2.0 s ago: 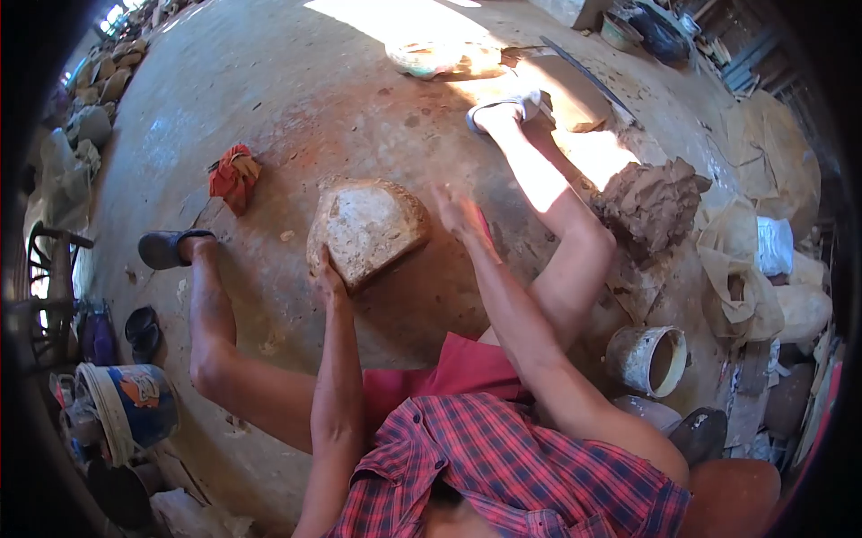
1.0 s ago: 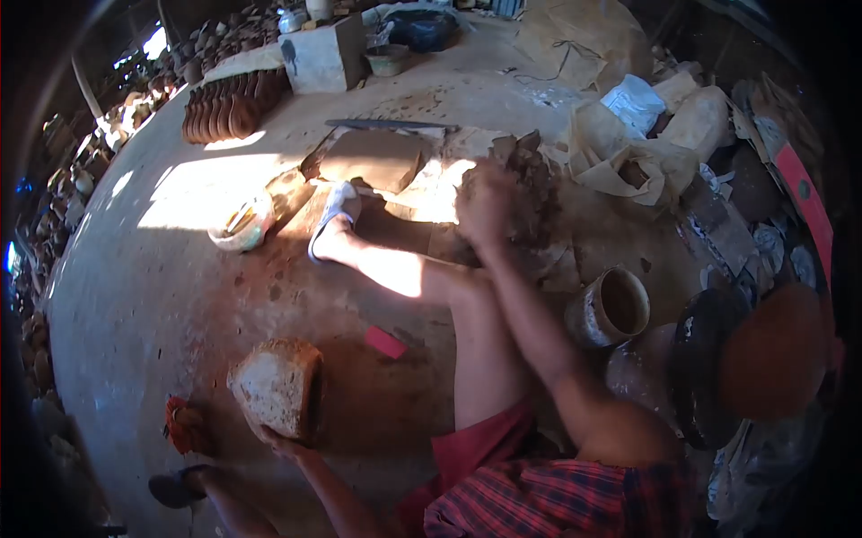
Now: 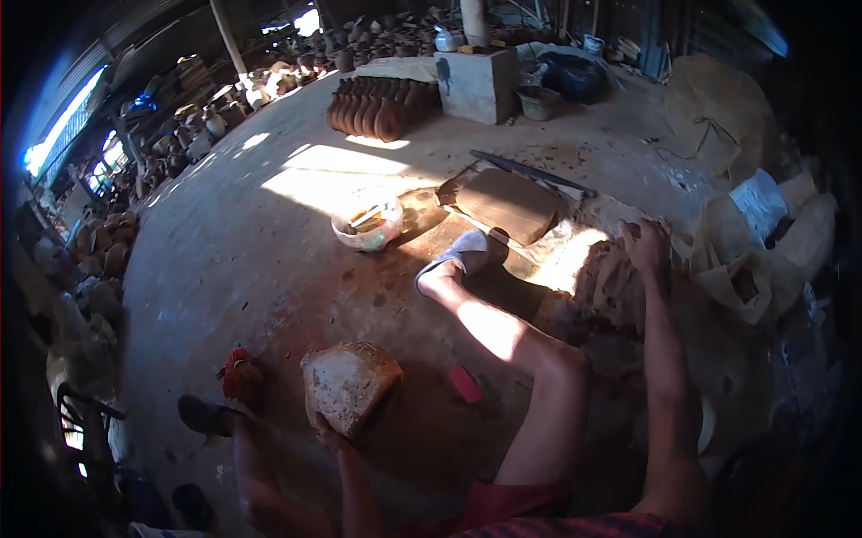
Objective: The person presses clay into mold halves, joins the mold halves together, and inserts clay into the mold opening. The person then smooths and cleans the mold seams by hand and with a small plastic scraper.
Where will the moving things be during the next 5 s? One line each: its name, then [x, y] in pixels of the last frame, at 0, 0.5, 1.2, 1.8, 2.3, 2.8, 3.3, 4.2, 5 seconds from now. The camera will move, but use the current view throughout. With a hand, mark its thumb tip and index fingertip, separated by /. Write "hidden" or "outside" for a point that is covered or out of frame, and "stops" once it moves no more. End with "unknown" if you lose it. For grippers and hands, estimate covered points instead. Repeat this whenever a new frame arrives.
small lump of clay: [638, 230] [669, 201] [419, 443] [421, 453] [416, 453] [367, 471] [397, 461] [318, 408] [315, 405]
left hand: [312, 411]/[322, 406] [321, 396]/[296, 405] [394, 425]/[414, 420] [406, 453]/[411, 445] [399, 449]/[403, 446] [341, 449]/[354, 452] [385, 453]/[388, 454] [321, 393]/[322, 399] [318, 391]/[319, 398]
right hand: [621, 223]/[634, 229] [671, 211]/[667, 204] [425, 462]/[415, 447] [422, 461]/[419, 448] [414, 455]/[417, 447] [391, 447]/[384, 437] [399, 461]/[393, 454] [370, 447]/[357, 434] [354, 457]/[348, 441]

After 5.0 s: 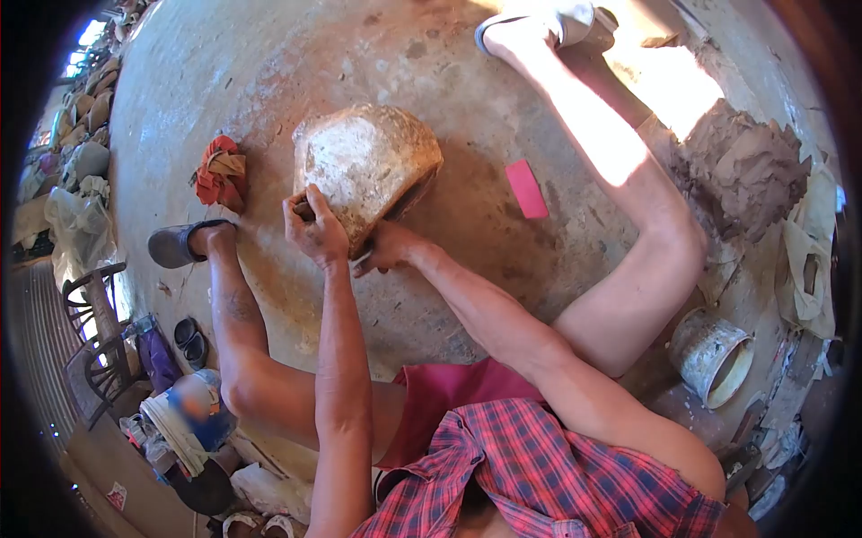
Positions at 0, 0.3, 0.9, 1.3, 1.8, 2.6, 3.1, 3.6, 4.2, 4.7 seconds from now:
small lump of clay: [304, 208] [283, 215] [405, 260] [308, 240] [332, 202] [344, 201] stops
left hand: [309, 185]/[312, 195] [283, 195]/[293, 202] [386, 230]/[400, 240] [303, 215]/[320, 229] [337, 179]/[336, 196] [350, 178]/[347, 195] [350, 180]/[343, 193] [345, 180]/[331, 185] [346, 180]/[331, 182] [350, 179]/[336, 179]
right hand: [358, 277]/[352, 250] [381, 271]/[379, 236] [413, 274]/[404, 260] [425, 255]/[426, 241] [411, 192]/[419, 178] [418, 156]/[443, 121] [429, 153]/[442, 118] [711, 182]/[751, 178] [743, 195]/[775, 213] [770, 213]/[779, 223]

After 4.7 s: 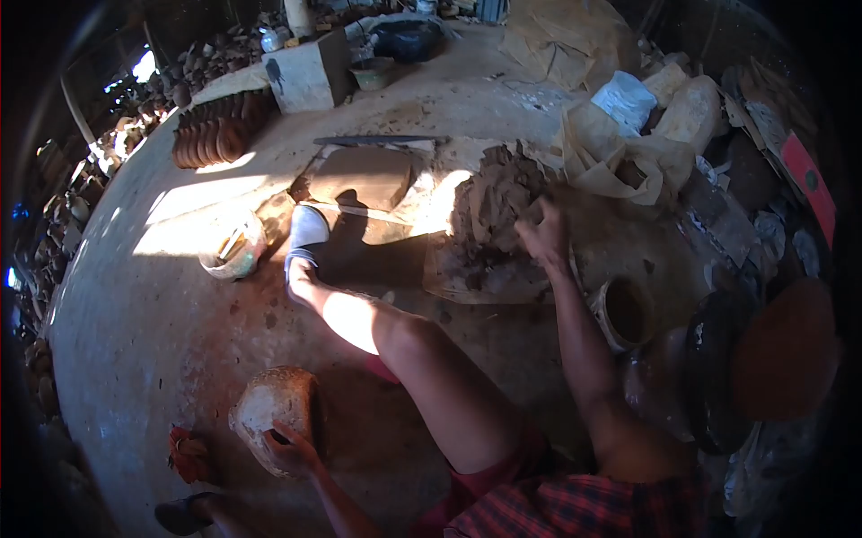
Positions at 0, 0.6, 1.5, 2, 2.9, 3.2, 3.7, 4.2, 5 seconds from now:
small lump of clay: [279, 436] [279, 437] [260, 441] hidden hidden hidden hidden hidden hidden
large piece of brown clay: hidden [527, 161] [495, 165] [560, 114] [357, 302] [326, 318] [401, 328] [369, 288] [404, 341]
left hand: [274, 421]/[268, 426] [273, 428]/[272, 436] [253, 428]/[259, 432] [187, 370]/[189, 335] [292, 290]/[292, 255] [224, 291]/[222, 239] [251, 434]/[225, 449] [267, 428]/[240, 443] [267, 431]/[237, 444]
right hand: [519, 216]/[533, 210] [508, 182]/[535, 143] [493, 171]/[487, 153] [524, 127]/[538, 112] [391, 254]/[341, 250] [321, 284]/[315, 280] [399, 345]/[391, 309] [332, 270]/[337, 236] [378, 362]/[373, 320]

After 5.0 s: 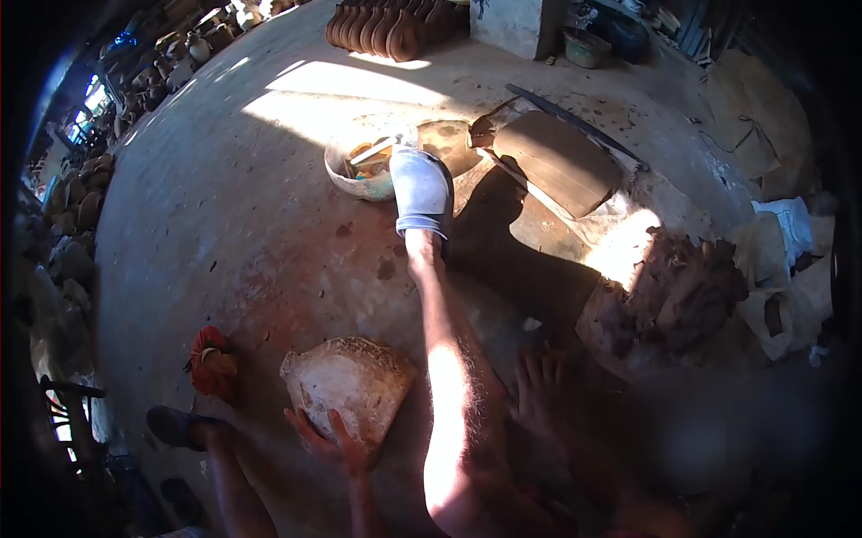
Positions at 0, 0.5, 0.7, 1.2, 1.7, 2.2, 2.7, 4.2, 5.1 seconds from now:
large piece of brown clay: [536, 383] [533, 390] [539, 315] [538, 366] [536, 381] [534, 360] [555, 309] [525, 226] [522, 228]
right hand: [495, 389]/[516, 343] [496, 406]/[519, 361] [500, 296]/[532, 258] [508, 367]/[520, 326] [496, 387]/[524, 349] [495, 333]/[521, 299] [549, 290]/[548, 280] [494, 263]/[511, 210] [503, 267]/[514, 225]

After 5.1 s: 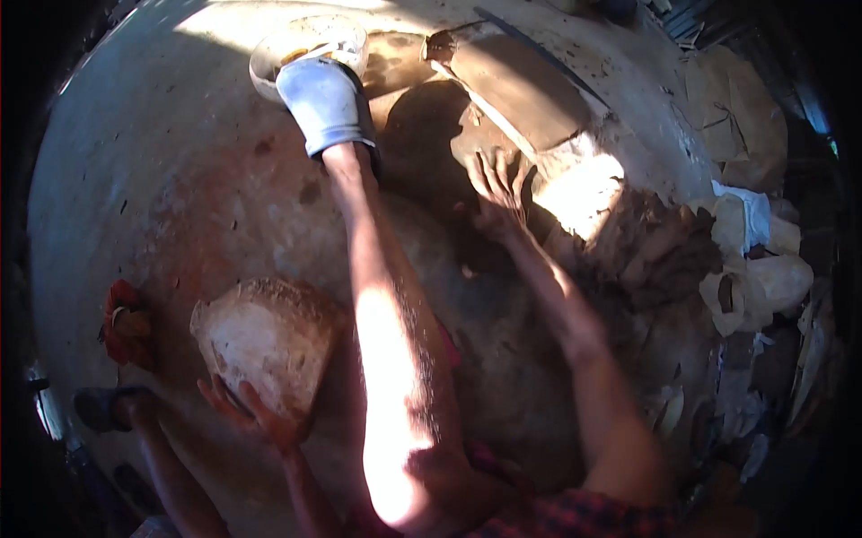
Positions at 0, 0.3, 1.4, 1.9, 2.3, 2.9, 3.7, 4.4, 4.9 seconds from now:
large piece of brown clay: [482, 151] [484, 153] [477, 155] [477, 147] [483, 149] [487, 157] [503, 162] [517, 209] [541, 205]
left hand: [239, 385]/[200, 380] [239, 382]/[199, 377] [239, 389]/[200, 383] [239, 388]/[202, 381] [242, 384]/[204, 377] [242, 386]/[203, 379] [243, 375]/[192, 353] stops
right hand: [452, 194]/[471, 147] [445, 213]/[457, 166] [428, 209]/[440, 159] [448, 178]/[472, 130] [463, 180]/[485, 134] [424, 273]/[418, 211] [446, 208]/[462, 162] [494, 198]/[509, 192] [556, 188]/[565, 159]

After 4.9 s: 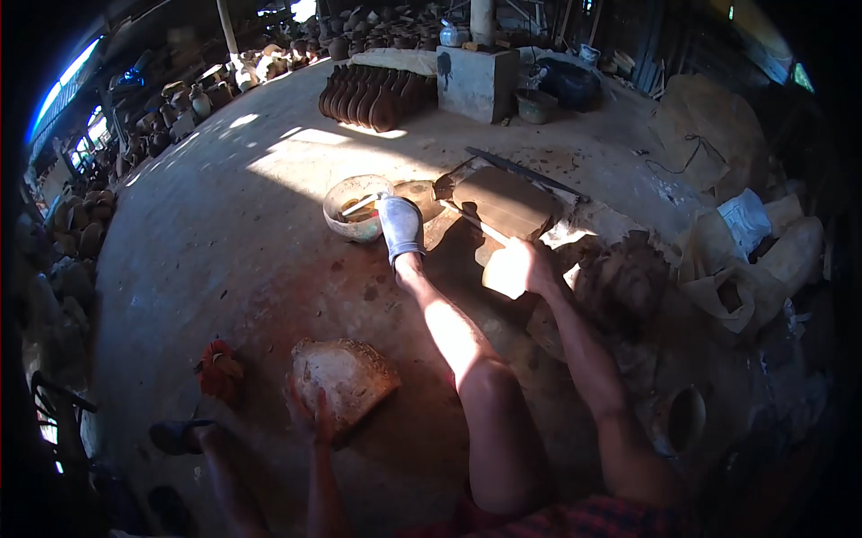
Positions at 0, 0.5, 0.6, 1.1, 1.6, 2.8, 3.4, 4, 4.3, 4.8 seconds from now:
large piece of brown clay: [509, 273] [390, 442] [388, 481] [384, 448] [369, 424] stops
left hand: [320, 389]/[290, 374] [333, 443]/[386, 402] [329, 477]/[380, 438] [379, 466]/[368, 455] [358, 448]/[343, 446] [352, 441]/[327, 419] [354, 437]/[327, 415] [359, 431]/[337, 411] [361, 427]/[340, 408] [363, 423]/[339, 406]
right hand: [514, 259]/[517, 240] [423, 420]/[427, 380] [416, 436]/[411, 386] [404, 438]/[403, 419] [393, 410]/[392, 396] [396, 394]/[372, 373] [390, 398]/[366, 380] [385, 403]/[360, 389] [381, 407]/[359, 391] [377, 411]/[361, 391]

